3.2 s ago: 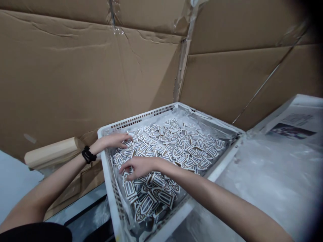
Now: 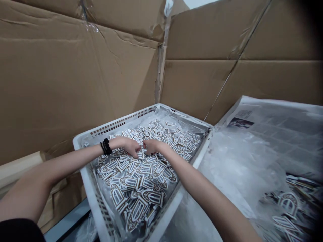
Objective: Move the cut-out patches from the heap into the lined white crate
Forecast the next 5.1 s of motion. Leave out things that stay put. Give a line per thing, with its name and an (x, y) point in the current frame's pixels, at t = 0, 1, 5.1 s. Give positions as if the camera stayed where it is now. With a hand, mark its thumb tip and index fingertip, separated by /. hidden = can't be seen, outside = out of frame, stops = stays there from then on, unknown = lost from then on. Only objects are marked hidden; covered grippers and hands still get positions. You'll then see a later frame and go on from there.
left hand: (136, 158)/(134, 156) (133, 182)/(128, 174) (169, 135)/(167, 140)
right hand: (149, 155)/(144, 149) (145, 160)/(148, 163) outside

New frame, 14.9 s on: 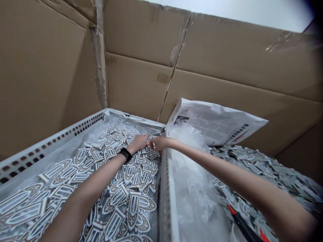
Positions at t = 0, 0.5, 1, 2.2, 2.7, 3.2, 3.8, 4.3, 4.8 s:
arch-shaped cut-out patch: hidden hidden hidden hidden hidden hidden (218, 186) (229, 161) (215, 162)
right hand: (158, 150)/(152, 153) (155, 159)/(153, 160) (146, 167)/(139, 170) outside (274, 220)/(256, 206) (252, 211)/(242, 199) (223, 192)/(213, 184) (232, 169)/(218, 158) (224, 170)/(199, 153)

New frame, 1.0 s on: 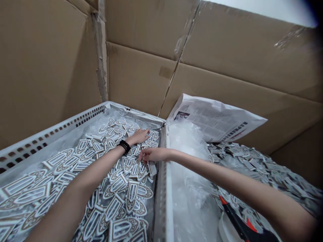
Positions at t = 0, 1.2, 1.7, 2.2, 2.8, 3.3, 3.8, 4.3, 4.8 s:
arch-shaped cut-out patch: hidden hidden hidden hidden (213, 180) (224, 157) (211, 156) (188, 165) (161, 172)
arch-shaped cut-out patch: hidden hidden hidden hidden hidden hidden (182, 177) (151, 183) hidden
right hand: (145, 160)/(138, 163) outside (261, 211)/(246, 198) (242, 202)/(233, 192) (217, 185)/(208, 178) (227, 164)/(214, 154) (219, 163)/(197, 147) (191, 173)/(175, 158) (171, 183)/(161, 173)

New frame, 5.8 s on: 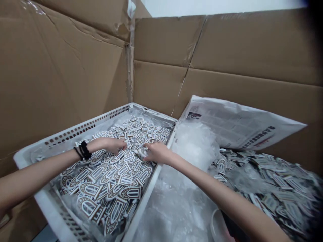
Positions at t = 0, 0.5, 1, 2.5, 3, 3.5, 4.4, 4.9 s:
arch-shaped cut-out patch: hidden hidden hidden hidden hidden hidden (300, 152) (153, 112)
left hand: (118, 153)/(125, 152) (141, 150)/(136, 151) (135, 138)/(134, 139) unknown
right hand: (144, 158)/(144, 146) (246, 148)/(236, 145) (223, 163)/(222, 158) outside (273, 172)/(275, 160) (285, 174)/(274, 163) (286, 153)/(293, 154) (161, 115)/(157, 112)

